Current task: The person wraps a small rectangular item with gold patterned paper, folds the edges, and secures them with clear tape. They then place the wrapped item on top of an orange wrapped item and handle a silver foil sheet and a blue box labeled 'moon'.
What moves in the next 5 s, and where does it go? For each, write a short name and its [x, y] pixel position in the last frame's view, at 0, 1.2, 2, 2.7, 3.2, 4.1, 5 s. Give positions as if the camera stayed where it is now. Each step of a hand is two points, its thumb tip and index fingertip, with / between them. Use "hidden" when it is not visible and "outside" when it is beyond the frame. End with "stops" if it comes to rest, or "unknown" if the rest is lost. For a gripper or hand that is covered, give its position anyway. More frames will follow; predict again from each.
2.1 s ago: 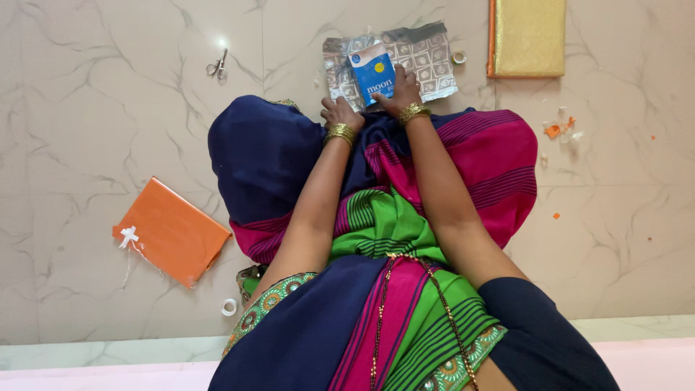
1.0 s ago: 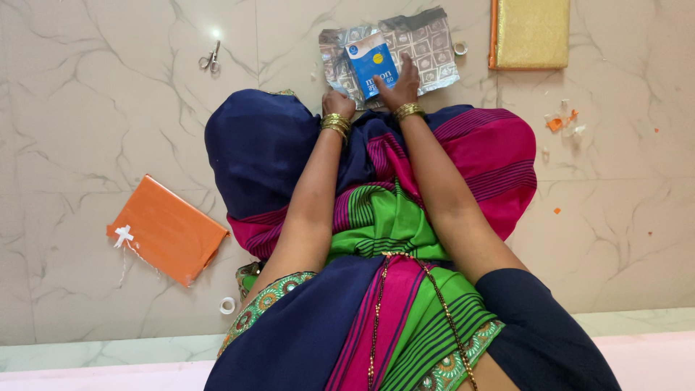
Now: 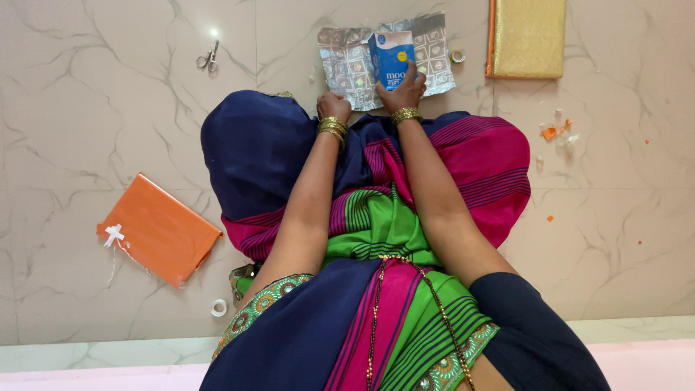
blue 'moon' box: [394, 60] [414, 67] [419, 68] stops
piece of clear tape: hidden [365, 32] [369, 29] [367, 23] [372, 13] [396, 30] [380, 94]
left hand: [341, 101]/[342, 98] [354, 100]/[337, 81] [377, 127]/[380, 108] [378, 129]/[383, 104] [377, 130]/[382, 105] [384, 129]/[382, 102] [375, 98]/[377, 91]
right hand: [379, 86]/[413, 59] [388, 65]/[404, 42] [378, 50]/[379, 49] [376, 25]/[375, 24] [383, 1]/[380, 1] [412, 9]/[410, 19] [396, 74]/[385, 97]

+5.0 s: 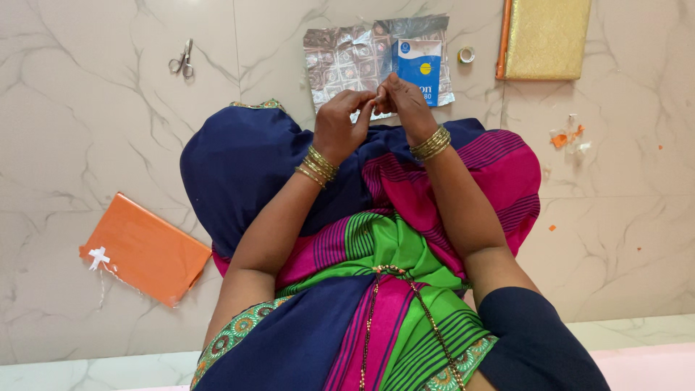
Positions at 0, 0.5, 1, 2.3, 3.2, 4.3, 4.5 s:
left hand: [370, 103]/[372, 94] [368, 101]/[370, 84] [370, 99]/[368, 87] [365, 96]/[363, 95] [352, 90]/[357, 91] [367, 97]/[357, 68] [373, 98]/[365, 71]
right hand: [394, 75]/[382, 99] [383, 89]/[382, 96] [386, 87]/[384, 100] [381, 93]/[378, 103] [375, 101]/[374, 106] stops

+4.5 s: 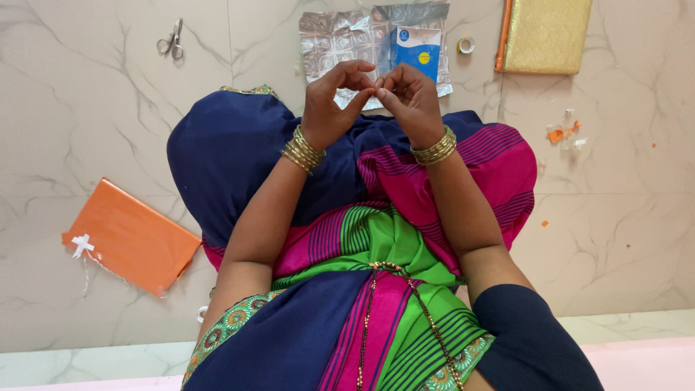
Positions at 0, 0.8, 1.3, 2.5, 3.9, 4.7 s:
piece of clear tape: [376, 89] [374, 81] [420, 64] hidden hidden hidden
left hand: [375, 91]/[369, 63] [369, 84]/[359, 64] [364, 82]/[360, 65] [375, 107]/[375, 90] [346, 70]/[337, 47] [372, 128]/[372, 91]
right hand: [378, 91]/[387, 89] [377, 82]/[396, 51] [422, 64]/[441, 36] [472, 79]/[480, 55] [485, 56]/[500, 36] [364, 76]/[372, 58]

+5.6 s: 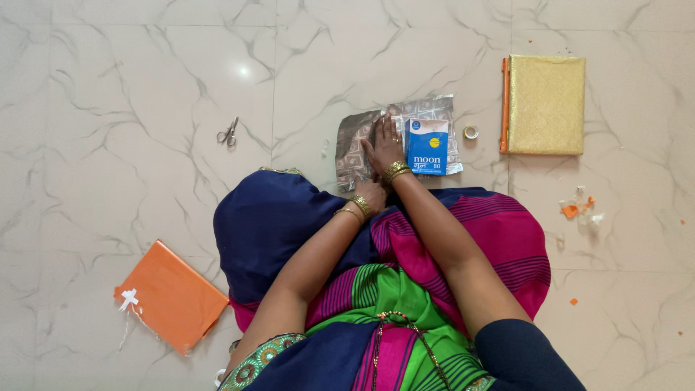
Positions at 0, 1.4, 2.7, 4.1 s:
blue 'moon' box: [427, 147] [431, 144] [473, 112] [503, 129]
silver and green foil sheet: [397, 141] [392, 142] [390, 142] [379, 141]
left hand: [391, 209]/[391, 184] [390, 203]/[397, 177] [391, 199]/[392, 178] [367, 136]/[374, 136]
right hand: [362, 141]/[382, 118] [436, 125]/[458, 108] [459, 124]/[490, 101] [418, 119]/[410, 116]

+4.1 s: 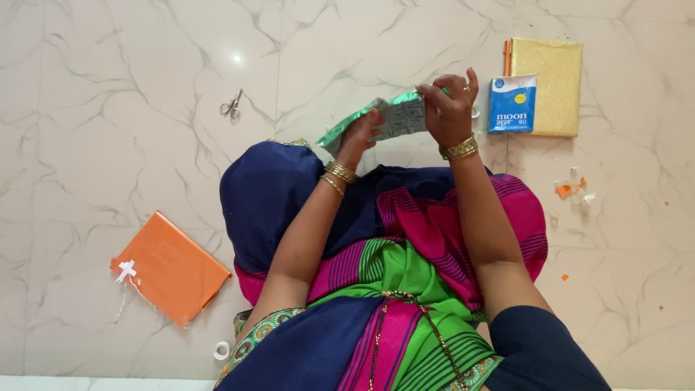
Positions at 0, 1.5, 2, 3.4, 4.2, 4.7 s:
silver and green foil sheet: [386, 117] [365, 123] [364, 122] [357, 120] stops
left hand: [373, 112]/[379, 113] [375, 134]/[377, 138] [376, 142]/[382, 142] [368, 133]/[377, 140] [374, 138]/[372, 138] [371, 140]/[372, 131]
right hand: [428, 95]/[420, 91] [399, 135]/[398, 120] [391, 126]/[390, 125] [384, 136]/[385, 132] [391, 123]/[392, 124] [392, 112]/[394, 116]

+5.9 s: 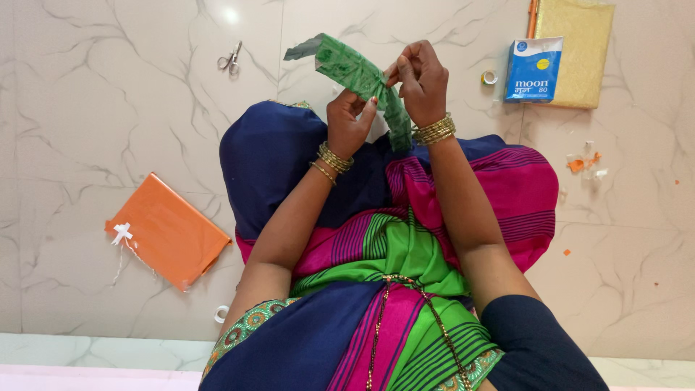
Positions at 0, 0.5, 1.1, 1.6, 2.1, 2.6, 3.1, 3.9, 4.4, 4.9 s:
silver and green foil sheet: [364, 79] [363, 80] [365, 87] [363, 78] [356, 69] [357, 79] [364, 83] [371, 72] [393, 80] [391, 80]
left hand: [373, 101]/[374, 94] [373, 102]/[375, 95] [374, 106]/[376, 99] [366, 104]/[369, 91] [354, 80]/[352, 110] [360, 85]/[361, 110] [346, 80]/[358, 92] [335, 59]/[347, 65] [373, 82]/[372, 63] [377, 115]/[371, 59]
right hand: [401, 53]/[402, 60] [405, 54]/[404, 60] [414, 49]/[410, 52] [397, 69]/[395, 60] [369, 97]/[371, 93] [398, 77]/[401, 78] [469, 56]/[439, 43] [425, 68]/[424, 60] [430, 49]/[433, 45] [390, 61]/[395, 34]

